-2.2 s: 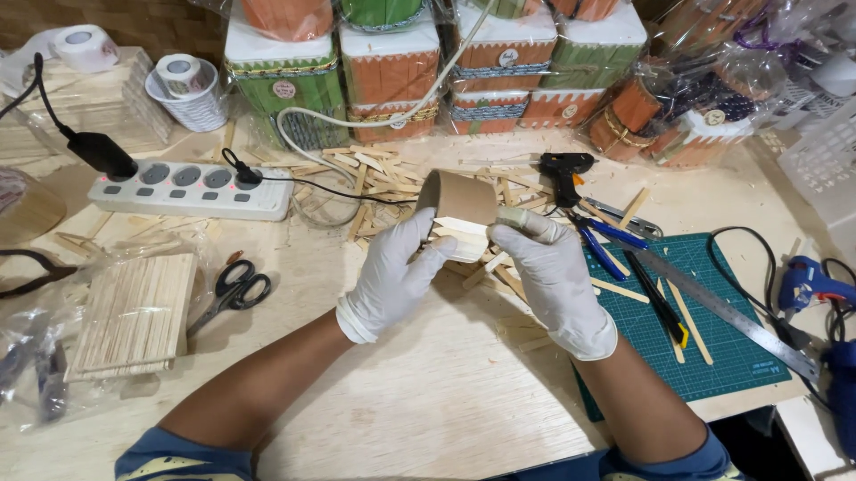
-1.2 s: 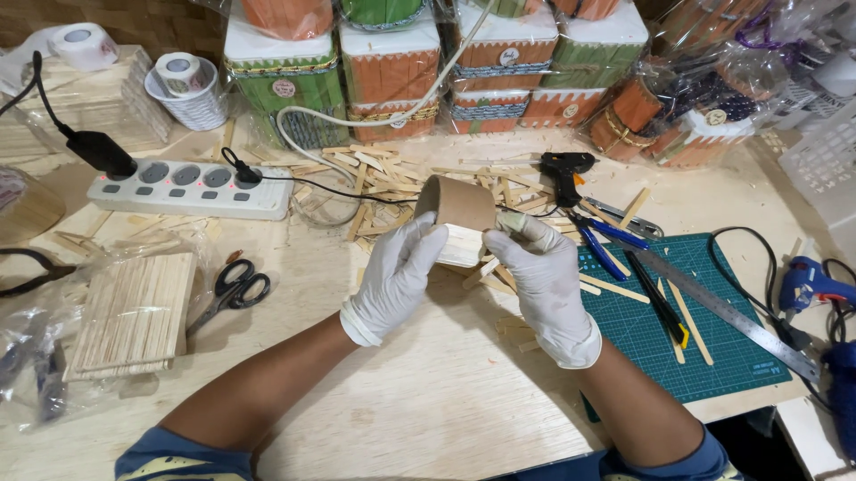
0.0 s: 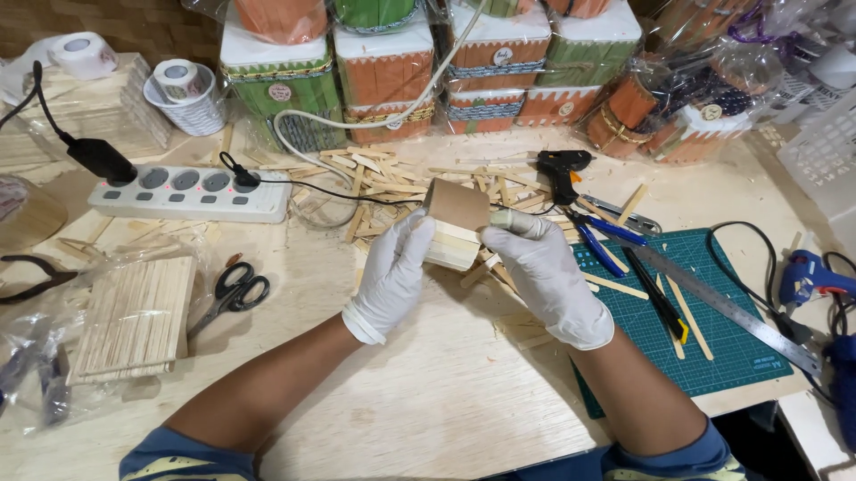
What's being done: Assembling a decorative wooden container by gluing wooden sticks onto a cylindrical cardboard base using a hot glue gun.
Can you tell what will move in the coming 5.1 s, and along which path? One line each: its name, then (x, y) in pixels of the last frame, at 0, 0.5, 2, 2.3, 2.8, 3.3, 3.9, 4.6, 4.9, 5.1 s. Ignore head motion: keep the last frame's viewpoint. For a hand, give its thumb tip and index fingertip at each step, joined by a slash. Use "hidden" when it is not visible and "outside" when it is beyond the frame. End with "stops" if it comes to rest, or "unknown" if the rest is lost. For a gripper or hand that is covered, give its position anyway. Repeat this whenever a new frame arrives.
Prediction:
cardboard ring with glued wooden sticks: (453, 222) (452, 220) (439, 242) (470, 296) (471, 318) (474, 338) stops
black hot glue gun: (562, 168) (562, 168) (562, 168) (562, 168) (562, 168) (562, 168) (562, 168) (578, 144) (590, 132) (578, 121)
pointed wooden stick: hidden hidden hidden hidden (538, 280) (523, 178) (472, 167) (455, 156) (456, 162) (461, 154)
left hand: (433, 220)/(431, 209) (425, 225)/(434, 216) (439, 235)/(430, 242) (469, 301)/(449, 310) (500, 364)/(484, 351) (501, 187)/(482, 162) (476, 173)/(488, 185) (454, 175)/(454, 164) stops
right hand: (479, 235)/(479, 218) (475, 236)/(481, 222) (497, 278)/(503, 271) (513, 340)/(514, 317) (540, 303)/(536, 292) (529, 180)/(537, 177) (534, 176)/(538, 174) (563, 159)/(593, 157) (573, 156)/(597, 147) (566, 157)/(581, 133)

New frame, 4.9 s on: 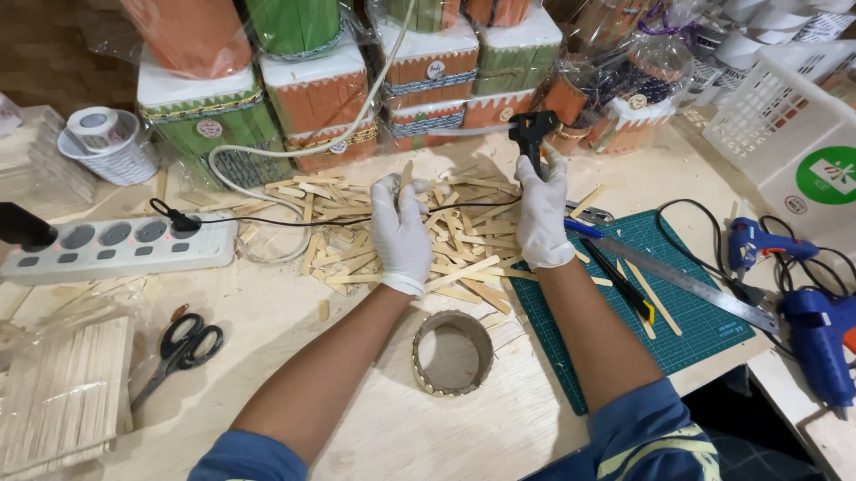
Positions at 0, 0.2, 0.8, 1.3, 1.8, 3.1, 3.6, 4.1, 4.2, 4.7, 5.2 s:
black hot glue gun: (532, 134) (519, 124) (472, 153) (497, 144) (475, 158) (468, 163) stops
pointed wooden stick: (407, 178) (411, 169) stops
left hand: (406, 187)/(409, 184) (408, 185)/(406, 180) (418, 186)/(413, 179) (420, 187)/(419, 184) (422, 187)/(422, 185) (423, 192)/(424, 189) stops
right hand: (521, 158)/(541, 147) (514, 160)/(524, 136) (455, 193)/(481, 160) (484, 166)/(483, 166) (467, 174)/(479, 196) (461, 182)/(469, 201) (461, 181)/(470, 200) (458, 179)/(473, 196) stops

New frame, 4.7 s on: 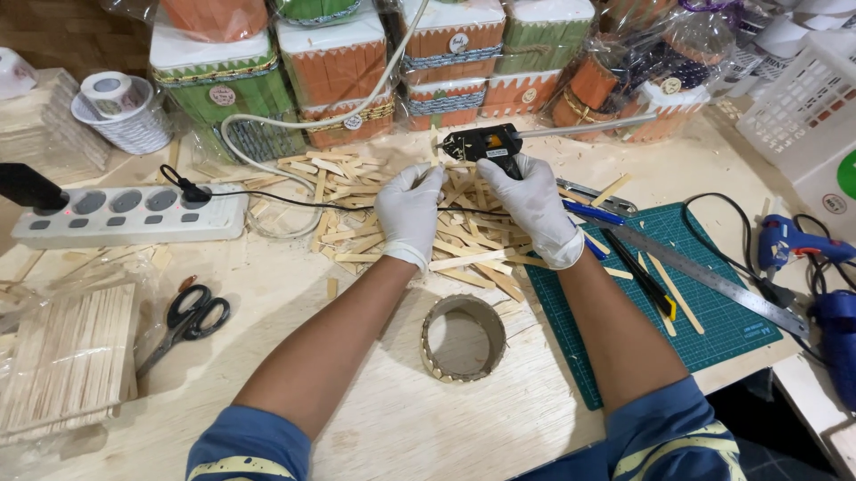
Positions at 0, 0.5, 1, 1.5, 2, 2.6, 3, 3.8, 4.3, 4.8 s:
cardboard ring with glued wooden sticks: (463, 338) (463, 338) (463, 338) (463, 338) (463, 338) (463, 338) (473, 335) (487, 275) (462, 257) (452, 237)
black hot glue gun: (484, 144) (484, 144) (499, 134) (543, 123) (525, 152) stops
pointed wooden stick: (433, 146) (433, 147) (432, 144) (463, 162) (458, 152) (530, 125) (543, 183) (519, 197) (508, 226) (461, 256)
left hand: (443, 171)/(442, 168) (445, 172)/(441, 169) (439, 166)/(438, 162) (463, 180)/(468, 183) (464, 177)/(468, 175) (465, 140)/(478, 137) (510, 377)/(476, 364) (497, 312)/(479, 306) (476, 282)/(472, 278) (467, 267)/(456, 248)
right hand: (472, 158)/(489, 174) (472, 160)/(490, 177) (482, 157)/(490, 163) (541, 147)/(562, 130) (475, 148)/(470, 147) (527, 145)/(519, 153) (537, 199)/(529, 194) (521, 212)/(515, 208) (501, 234)/(508, 217) (481, 261)/(478, 251)

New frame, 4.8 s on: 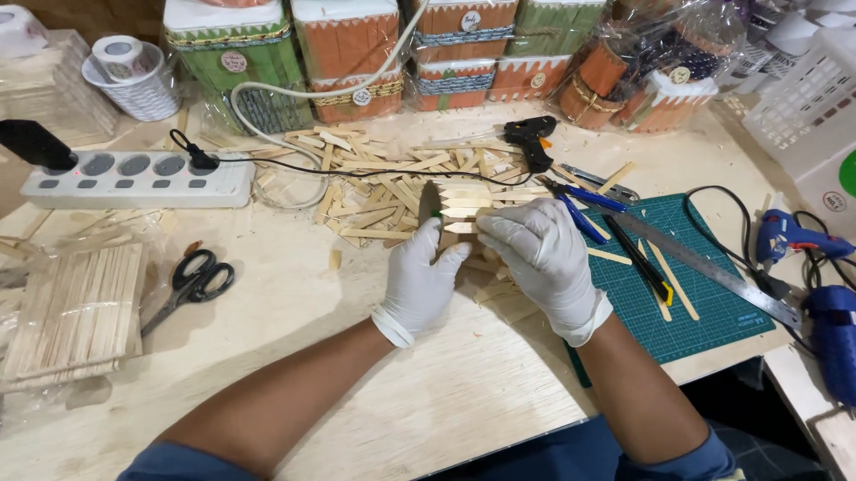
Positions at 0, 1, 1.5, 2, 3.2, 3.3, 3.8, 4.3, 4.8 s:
left hand: (469, 242)/(458, 223) (466, 244)/(467, 230) (460, 237)/(456, 225) (459, 228)/(459, 213) (462, 231)/(459, 218) (463, 230)/(463, 216) (463, 232)/(455, 210) (454, 230)/(450, 208) (462, 231)/(455, 212)
right hand: (483, 234)/(481, 223) (479, 235)/(479, 227) (472, 236)/(474, 226) (499, 212)/(503, 196) (473, 239)/(482, 232) (473, 240)/(482, 233) (473, 239)/(480, 238) (477, 235)/(475, 231) (479, 236)/(476, 224)

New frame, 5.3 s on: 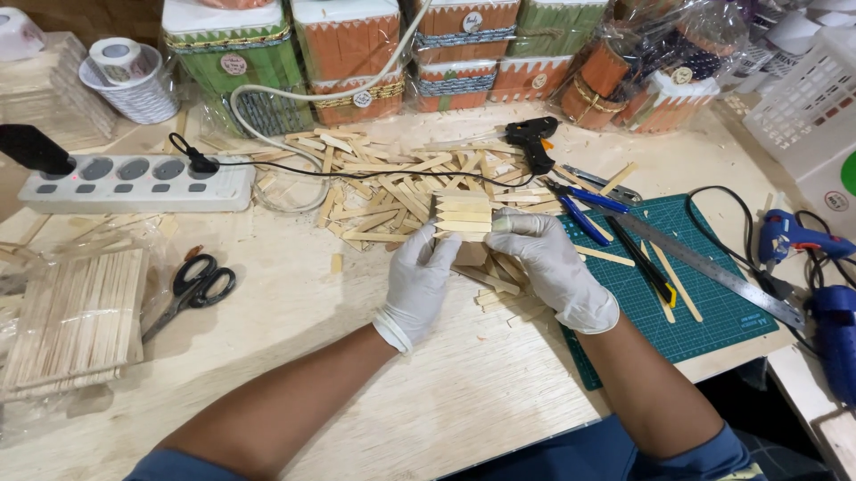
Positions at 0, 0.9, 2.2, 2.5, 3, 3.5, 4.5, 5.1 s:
cardboard ring with glued wooden sticks: (463, 223) (466, 220) (430, 278) (444, 294) (454, 329) stops
black hot glue gun: (531, 136) (531, 136) (531, 136) (531, 136) (531, 136) (531, 136) (531, 131) (565, 104)
pointed wooden stick: hidden hidden hidden hidden (529, 211) (509, 185) (465, 166) (486, 165)
left hand: (459, 238)/(451, 223) (461, 241)/(448, 230) (427, 301)/(422, 288) (484, 343)/(457, 314) (438, 235)/(436, 258) (507, 201)/(499, 179) (462, 180)/(466, 158) (479, 176)/(481, 170)
right hand: (478, 239)/(481, 231) (478, 250)/(494, 246) (481, 311)/(483, 287) (493, 315)/(484, 283) (522, 198)/(521, 182) (510, 200)/(522, 191) (529, 146)/(561, 143) (555, 124)/(557, 136)

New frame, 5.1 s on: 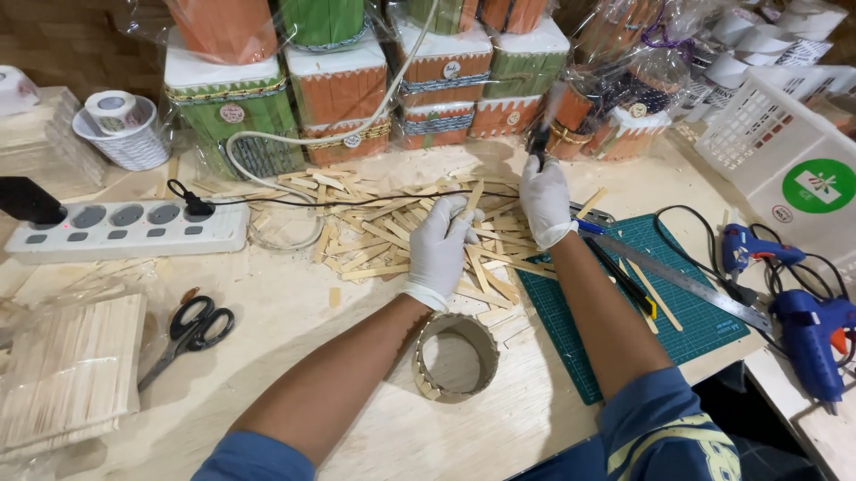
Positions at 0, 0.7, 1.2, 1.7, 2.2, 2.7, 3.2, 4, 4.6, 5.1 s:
black hot glue gun: (539, 140) (506, 179) (486, 191) (485, 192) (486, 190) (486, 190) (484, 190) (482, 192) (498, 181) (537, 156)
pointed wooden stick: (473, 199) (438, 187) (436, 185) (436, 180) (437, 179) (437, 179) (437, 179) (435, 181) (435, 182) (434, 191)
left hand: (468, 210)/(470, 203) (448, 197)/(447, 192) (441, 194)/(442, 189) (438, 193)/(437, 190) (440, 195)/(437, 189) (440, 196)/(439, 191) (439, 196)/(437, 190) (438, 195)/(437, 190) (439, 197)/(440, 194) (438, 210)/(436, 208)
right hand: (532, 159)/(534, 170) (494, 193)/(484, 201) (471, 211)/(474, 225) (476, 213)/(480, 231) (474, 206)/(479, 223) (478, 208)/(480, 225) (476, 210)/(480, 229) (468, 202)/(476, 218) (480, 195)/(488, 212) (525, 171)/(551, 159)

